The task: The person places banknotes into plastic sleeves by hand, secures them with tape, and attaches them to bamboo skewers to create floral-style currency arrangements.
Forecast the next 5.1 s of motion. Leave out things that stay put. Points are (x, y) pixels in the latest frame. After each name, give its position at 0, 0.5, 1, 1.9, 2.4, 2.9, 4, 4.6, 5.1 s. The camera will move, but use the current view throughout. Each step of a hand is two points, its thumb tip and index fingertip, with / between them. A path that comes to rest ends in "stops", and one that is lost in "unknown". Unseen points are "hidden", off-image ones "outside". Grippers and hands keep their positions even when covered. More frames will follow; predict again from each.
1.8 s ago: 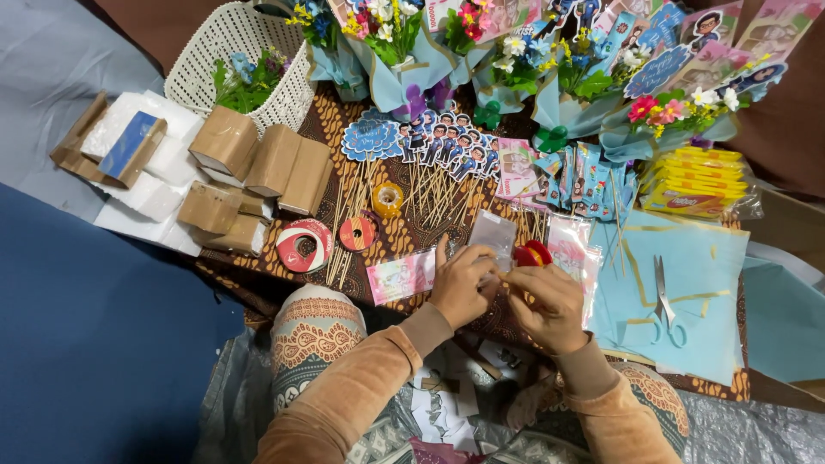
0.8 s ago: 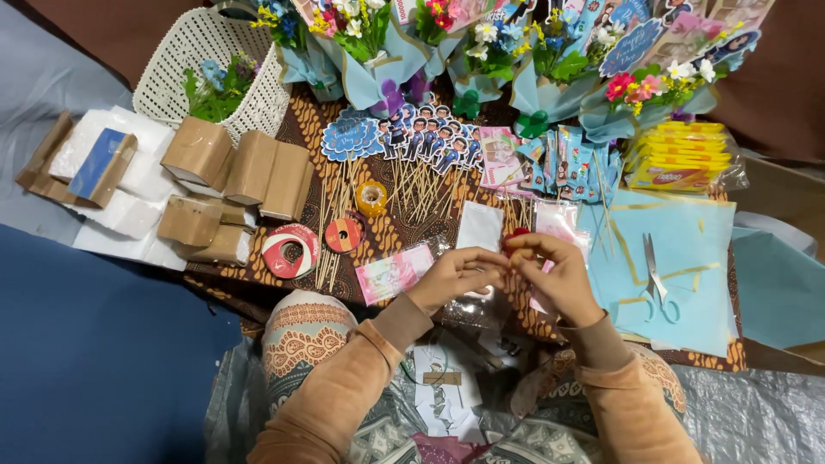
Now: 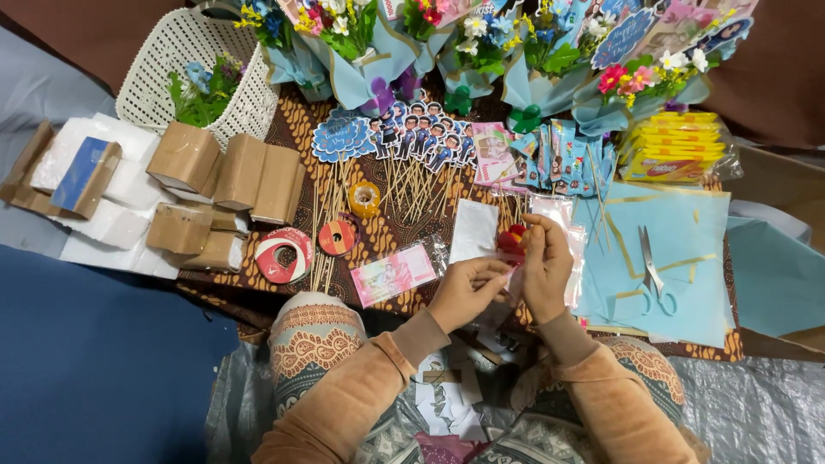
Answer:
pink banknote: (518, 277) (514, 272) (530, 247) (564, 224) (541, 257) (505, 256) (550, 223) (531, 231) (526, 241)
clear plastic sleeve: (496, 294) (465, 286) (464, 278) (469, 283) (472, 281) (467, 296) (477, 305) stops
left hand: (505, 278)/(509, 268) (463, 245)/(475, 240) (460, 243)/(476, 236) (481, 257)/(479, 255) (481, 256)/(490, 265) (475, 246)/(494, 251) (498, 280)/(496, 275) (502, 280)/(502, 278) (497, 274)/(497, 272)
right hand: (539, 227)/(524, 217) (524, 263)/(519, 264) (542, 239)/(543, 242) (581, 228)/(583, 213) (551, 247)/(544, 239) (520, 253)/(520, 252) (560, 228)/(566, 218) (540, 231)/(549, 221) (536, 241)/(550, 226)

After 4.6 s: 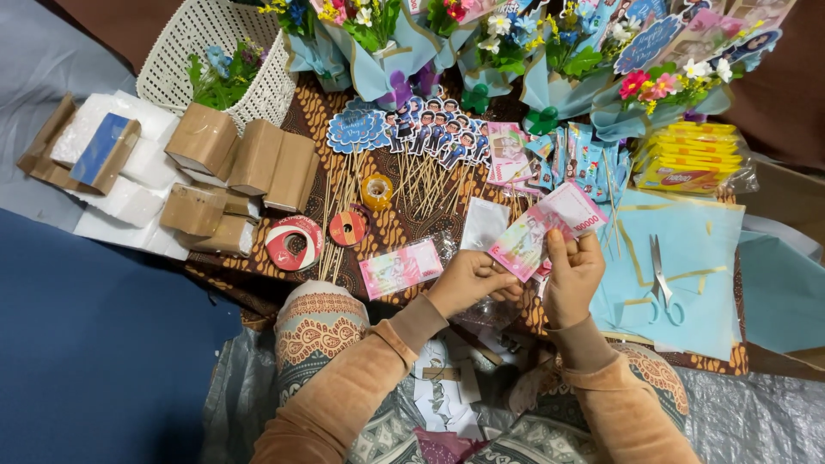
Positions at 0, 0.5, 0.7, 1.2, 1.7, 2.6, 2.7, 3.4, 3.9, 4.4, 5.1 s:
pink banknote: (547, 231) (540, 241) (529, 246) (531, 254) (522, 267) (530, 262) (532, 262) (513, 278) (512, 278) (512, 280) (505, 285)
clear plastic sleeve: (487, 307) (484, 306) (486, 303) (493, 303) (495, 302) (507, 292) stops
left hand: (514, 279)/(513, 277) (509, 273)/(508, 271) (508, 272)/(509, 271) (508, 284)/(506, 276) (506, 282)/(495, 287) (506, 285)/(498, 287) (508, 288)/(498, 291) (500, 284)/(488, 289) stops
right hand: (555, 232)/(565, 222) (551, 241)/(566, 227) (538, 248)/(545, 230) (561, 240)/(572, 223) (540, 249)/(549, 232) (561, 237)/(569, 220) (561, 236)/(569, 219) (543, 241)/(540, 231) (540, 247)/(538, 232) (537, 248)/(536, 236) (531, 251)/(527, 244)

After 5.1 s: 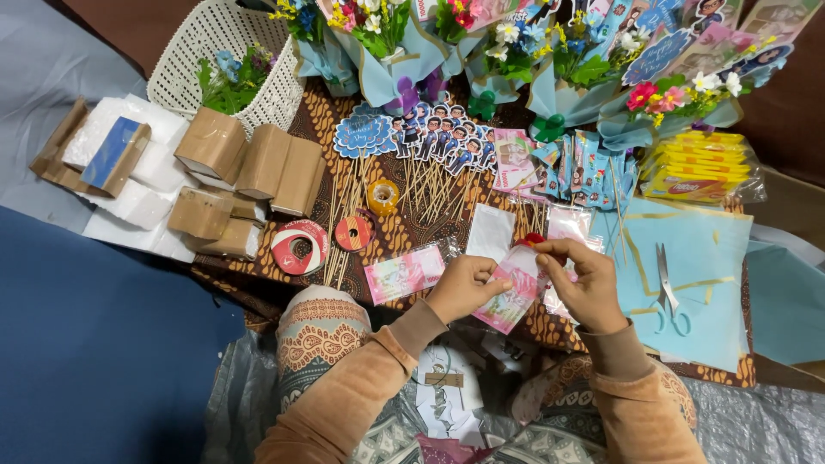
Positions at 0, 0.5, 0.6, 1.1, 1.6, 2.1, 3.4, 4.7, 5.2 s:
pink banknote: (511, 290) (508, 288) (511, 286) (513, 294) (504, 299) (498, 302) (497, 301) hidden (514, 293)
left hand: (506, 286)/(496, 289) (503, 283)/(497, 282) (504, 283)/(498, 284) (512, 288)/(505, 288) (509, 287)/(502, 288) (508, 284)/(505, 285) (504, 271)/(506, 269) (505, 284)/(502, 291) (508, 278)/(511, 287)
right hand: (537, 257)/(533, 249) (542, 262)/(539, 261) (544, 261)/(543, 261) (540, 270)/(539, 271) (527, 269)/(525, 270) (519, 276)/(517, 279) (512, 283)/(510, 278) (510, 272)/(510, 276) (519, 267)/(516, 273)

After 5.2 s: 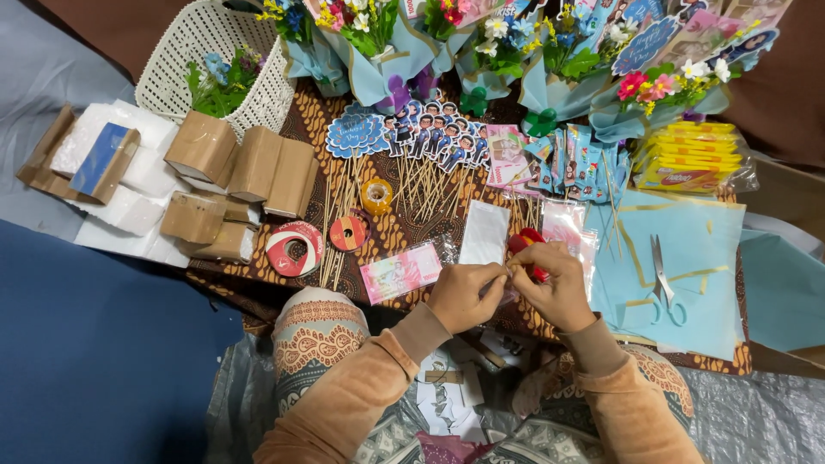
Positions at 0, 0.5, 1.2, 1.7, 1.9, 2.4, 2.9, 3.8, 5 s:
pink banknote: (508, 290) (495, 278) (468, 263) (456, 256) (461, 257) (472, 266) (472, 259) (483, 289) (490, 307)
clear plastic sleeve: (508, 287) (495, 278) (468, 261) (456, 254) (461, 255) (472, 265) (472, 258) (483, 288) (490, 305)
left hand: (501, 276)/(505, 284) (482, 250)/(499, 253) (454, 235)/(464, 226) (435, 228)/(447, 221) (442, 230)/(455, 223) (454, 235)/(470, 232) (453, 229)/(470, 226) (474, 254)/(488, 253) (486, 260)/(489, 251)
right hand: (512, 264)/(510, 270) (593, 231)/(594, 231) (603, 246)/(596, 245) (465, 360)/(456, 360) (462, 343)/(463, 344) (495, 333)/(506, 330) (479, 368)/(472, 363) (507, 273)/(511, 248) (524, 268)/(526, 258)

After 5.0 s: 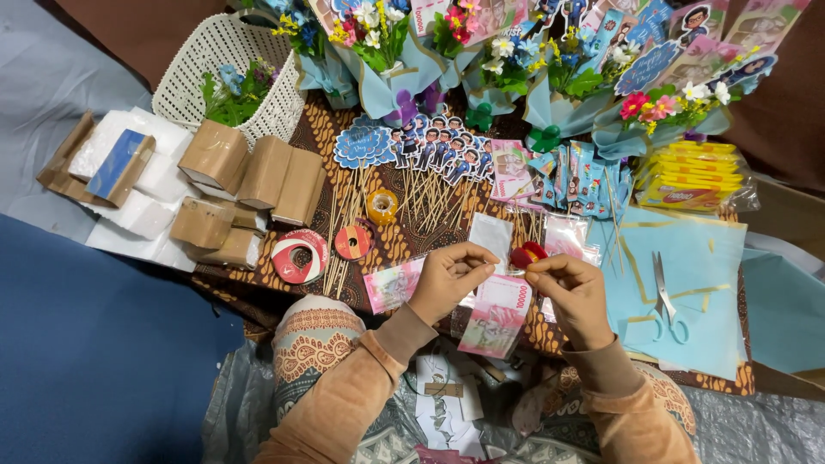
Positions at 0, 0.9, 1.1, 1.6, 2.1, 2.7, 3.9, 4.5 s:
pink banknote: (495, 316) (485, 319) (485, 319) (498, 301) (489, 299) (506, 285) (566, 256) (558, 257)
clear plastic sleeve: (495, 313) (485, 317) (485, 318) (498, 301) (489, 299) (506, 285) (566, 256) (558, 257)
left hand: (492, 268)/(494, 260) (486, 276)/(497, 276) (488, 278)/(499, 280) (482, 276)/(503, 288) (510, 291)/(504, 286) (486, 258)/(509, 262) (462, 244)/(470, 230) (462, 247)/(471, 233)
right hand: (529, 277)/(531, 268) (532, 290)/(532, 288) (534, 290)/(528, 291) (521, 283)/(528, 283) (510, 291)/(510, 268) (531, 284)/(523, 271) (566, 258)/(594, 227) (553, 249)/(586, 229)

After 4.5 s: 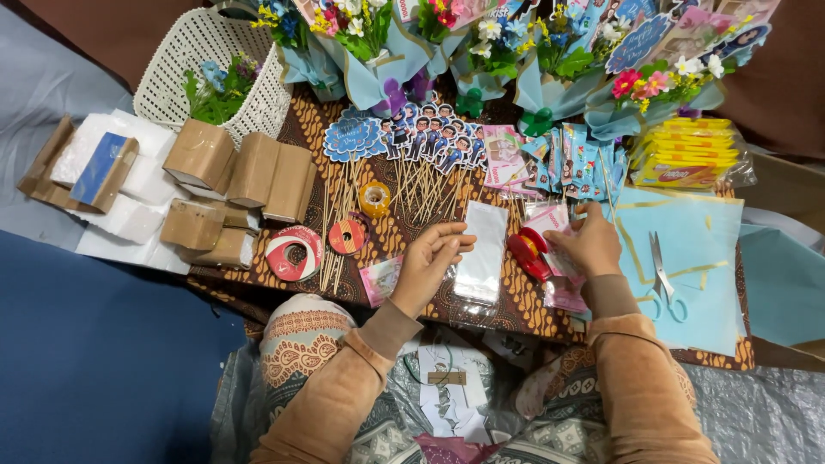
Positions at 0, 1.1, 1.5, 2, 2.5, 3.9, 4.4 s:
pink banknote: (552, 245) (551, 274) stops
clear plastic sleeve: (552, 245) (551, 274) stops
pink banknote in clear sleeve: (383, 280) (383, 280) (383, 280) (383, 280) (370, 310) (502, 280) (490, 288)
left hand: (455, 240)/(464, 226) (446, 236)/(452, 220) (398, 217)/(402, 205) (394, 220)/(398, 208) (426, 229)/(431, 220) (480, 277)/(481, 277) (478, 281)/(481, 279)
right hand: (547, 237)/(579, 215) (588, 241)/(617, 208) (446, 302)/(444, 276) (414, 310)/(411, 290) (406, 308)/(406, 298) (538, 263)/(524, 263) (518, 276)/(513, 278)

